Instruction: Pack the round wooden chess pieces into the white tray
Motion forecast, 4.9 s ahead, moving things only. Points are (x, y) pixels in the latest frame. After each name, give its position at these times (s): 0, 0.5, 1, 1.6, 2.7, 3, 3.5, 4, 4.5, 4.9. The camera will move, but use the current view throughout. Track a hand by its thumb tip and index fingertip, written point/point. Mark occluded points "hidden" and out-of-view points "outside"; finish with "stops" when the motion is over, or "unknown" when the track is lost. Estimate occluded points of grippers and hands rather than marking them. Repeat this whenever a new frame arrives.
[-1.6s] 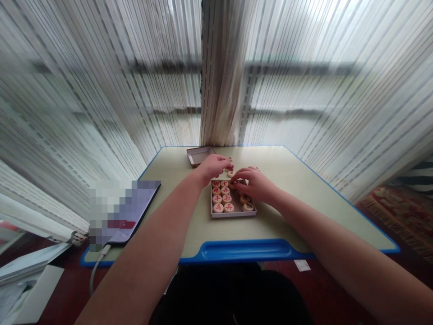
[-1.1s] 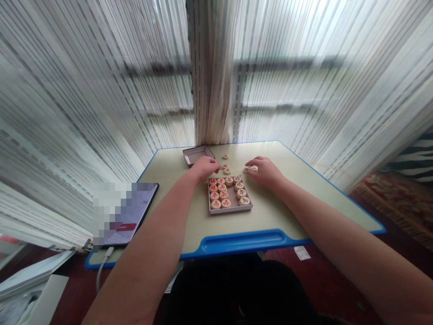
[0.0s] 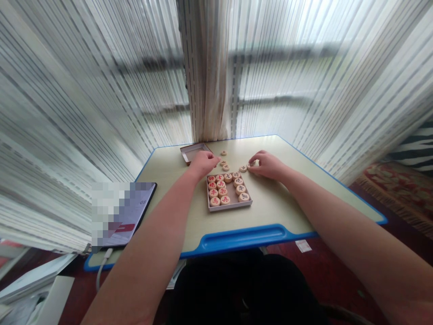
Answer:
round wooden chess piece: (252, 164) (239, 159) (238, 158) (238, 160) (230, 186) stops
left hand: (221, 158)/(216, 166) (238, 158)/(235, 161) (237, 161)/(236, 160) (237, 157)/(235, 160) (224, 155)/(225, 155) (224, 155)/(226, 155) (226, 156)/(227, 156) (226, 156)/(228, 157) (229, 165)/(232, 164) (235, 167)/(232, 170)
right hand: (249, 167)/(249, 164) (236, 162)/(243, 159) (237, 162)/(237, 156) (237, 164)/(237, 158) (232, 189)/(230, 189) (230, 188)/(229, 190) (231, 186)/(229, 187) (232, 176)/(230, 178) (249, 164)/(246, 162) (247, 162)/(244, 160)

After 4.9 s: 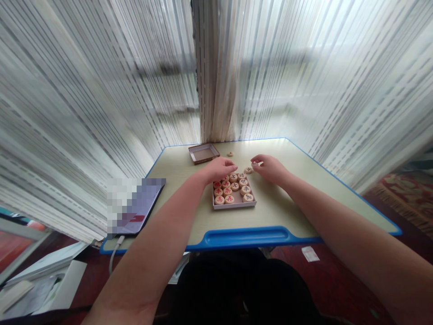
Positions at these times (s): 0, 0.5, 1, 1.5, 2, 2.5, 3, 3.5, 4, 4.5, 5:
round wooden chess piece: (255, 164) (248, 165) (243, 169) (235, 185) stops
round wooden chess piece: (248, 170) hidden hidden hidden hidden (248, 170) (248, 169) (246, 167) (237, 188) (237, 183) hidden
left hand: (241, 169)/(238, 171) (244, 164)/(241, 167) (241, 170)/(238, 173) (235, 165)/(233, 170) (228, 169)/(224, 172) (228, 174)/(226, 177) (231, 174)/(228, 177) (232, 173)/(229, 176) (232, 170)/(228, 172) (232, 166)/(229, 170) (227, 155)/(225, 160)
right hand: (253, 165)/(251, 162) (244, 171)/(243, 160) (242, 172)/(241, 166) (234, 186)/(233, 186) (241, 173)/(238, 175) (250, 170)/(247, 169) (248, 171)/(247, 169) (247, 171)/(244, 168) (240, 193)/(237, 191) (241, 181)/(235, 177) (248, 158)/(248, 155)

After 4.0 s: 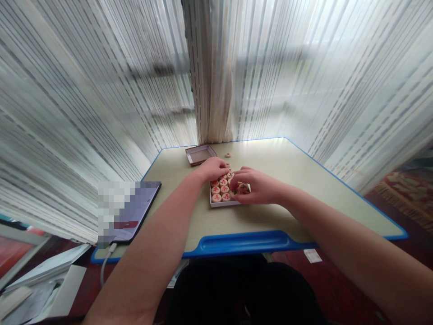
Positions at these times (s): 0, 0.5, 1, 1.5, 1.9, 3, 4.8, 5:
round wooden chess piece: hidden hidden (248, 158) (242, 161) (238, 165) (233, 182) hidden hidden
left hand: (229, 171)/(225, 174) (229, 167)/(226, 171) (223, 156)/(222, 161) (241, 169)/(237, 163) (241, 170)/(240, 163) (236, 186)/(233, 184) unknown
right hand: (237, 195)/(233, 193) (238, 183)/(232, 179) (245, 158)/(245, 155) (242, 159)/(246, 162) (241, 164)/(243, 165) (248, 159)/(249, 159) stops

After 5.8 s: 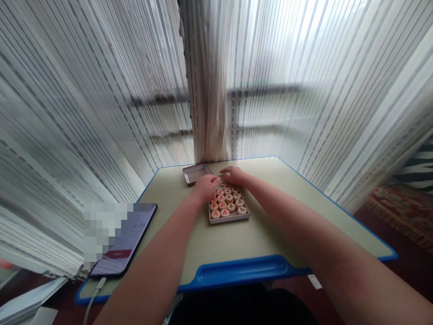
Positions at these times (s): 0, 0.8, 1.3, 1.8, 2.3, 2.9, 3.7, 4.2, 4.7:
round wooden chess piece: (223, 174) (230, 202) (230, 203) stops
left hand: (219, 179)/(220, 183) (226, 178)/(223, 191) (224, 177)/(223, 189) (224, 176)/(223, 187) (224, 178)/(224, 186) stops
right hand: (224, 177)/(220, 173) (231, 205)/(229, 202) (230, 209)/(229, 208) (229, 205)/(227, 206) (230, 206)/(227, 204) (232, 206)/(230, 206) (238, 188)/(237, 191) (238, 187)/(238, 189) (239, 185)/(239, 188)

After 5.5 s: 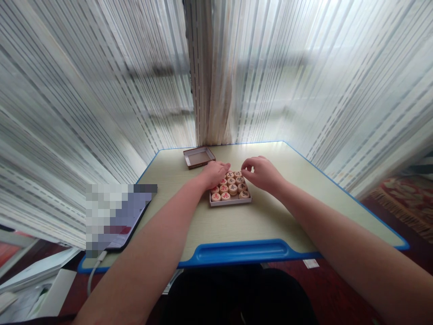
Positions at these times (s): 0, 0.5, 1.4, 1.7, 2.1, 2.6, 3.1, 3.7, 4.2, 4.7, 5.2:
round wooden chess piece: hidden hidden hidden hidden (224, 161) (238, 168) (238, 181) (236, 192) stops
left hand: (230, 163)/(229, 172) (228, 160)/(227, 169) (217, 169)/(216, 168) (216, 164)/(217, 161) (227, 162)/(224, 154) (240, 172)/(240, 159) (232, 172)/(237, 169) (227, 169)/(231, 171) stops
right hand: (244, 170)/(242, 172) (244, 170)/(242, 172) (244, 170)/(242, 173) (246, 168)/(244, 171) (242, 166)/(240, 168) (240, 165)/(240, 167) (243, 180)/(239, 180) (243, 191)/(234, 193) (241, 196)/(234, 192) (240, 196)/(233, 192) (242, 193)/(232, 196)

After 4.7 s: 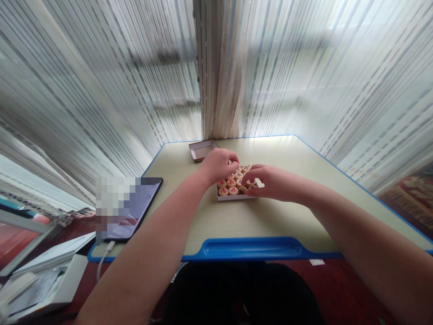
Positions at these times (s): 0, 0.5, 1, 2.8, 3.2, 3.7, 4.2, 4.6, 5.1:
left hand: (235, 163)/(238, 166) (235, 165)/(238, 167) (235, 165)/(237, 167) (232, 167)/(231, 170) (213, 164)/(217, 163) (226, 157)/(221, 166) (217, 162)/(218, 164) (216, 161)/(219, 158) (244, 166)/(251, 149)
right hand: (249, 192)/(241, 187) (251, 188)/(240, 191) (252, 189)/(241, 195) (252, 196)/(242, 202) (248, 197)/(245, 202) (260, 161)/(252, 167) (260, 163)/(253, 167) (258, 164)/(251, 169) (246, 161)/(244, 163)

